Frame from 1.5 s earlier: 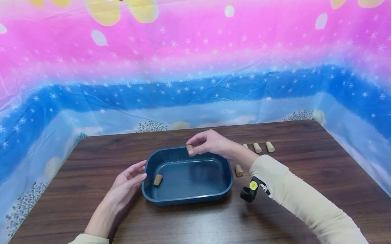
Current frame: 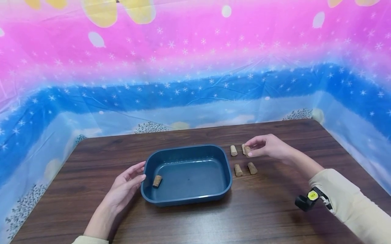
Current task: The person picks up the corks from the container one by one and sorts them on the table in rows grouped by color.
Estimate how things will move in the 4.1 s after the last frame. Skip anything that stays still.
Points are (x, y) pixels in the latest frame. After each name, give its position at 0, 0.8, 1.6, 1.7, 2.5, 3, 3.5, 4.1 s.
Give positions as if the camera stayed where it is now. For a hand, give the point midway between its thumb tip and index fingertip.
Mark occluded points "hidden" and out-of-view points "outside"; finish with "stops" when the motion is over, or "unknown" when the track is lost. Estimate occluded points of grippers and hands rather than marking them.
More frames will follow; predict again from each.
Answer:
dark brown cork: (247, 150) (263, 163) (263, 166) stops
right hand: (240, 149) (255, 160) (254, 163) (254, 163) (254, 162) (255, 156) (233, 142) (194, 154)

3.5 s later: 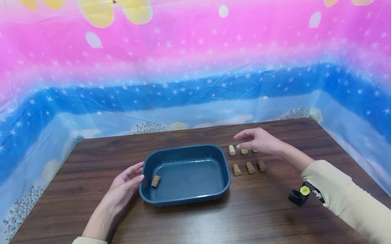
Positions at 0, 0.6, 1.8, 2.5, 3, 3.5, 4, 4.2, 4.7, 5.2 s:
dark brown cork: (156, 182) (156, 182) (155, 183) (156, 187) (156, 189) (157, 190) (164, 177) (169, 170) (178, 161) (191, 159)
right hand: (231, 142) (192, 154) (148, 177) (153, 181) (152, 186) (153, 188) (160, 175) (164, 168) (174, 161) (186, 159)

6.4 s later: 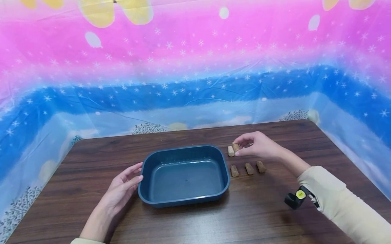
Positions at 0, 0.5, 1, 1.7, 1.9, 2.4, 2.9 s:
dark brown cork: (236, 148) (257, 147) (268, 156) (274, 165) stops
right hand: (229, 148) (249, 147) (259, 154) (265, 162) stops

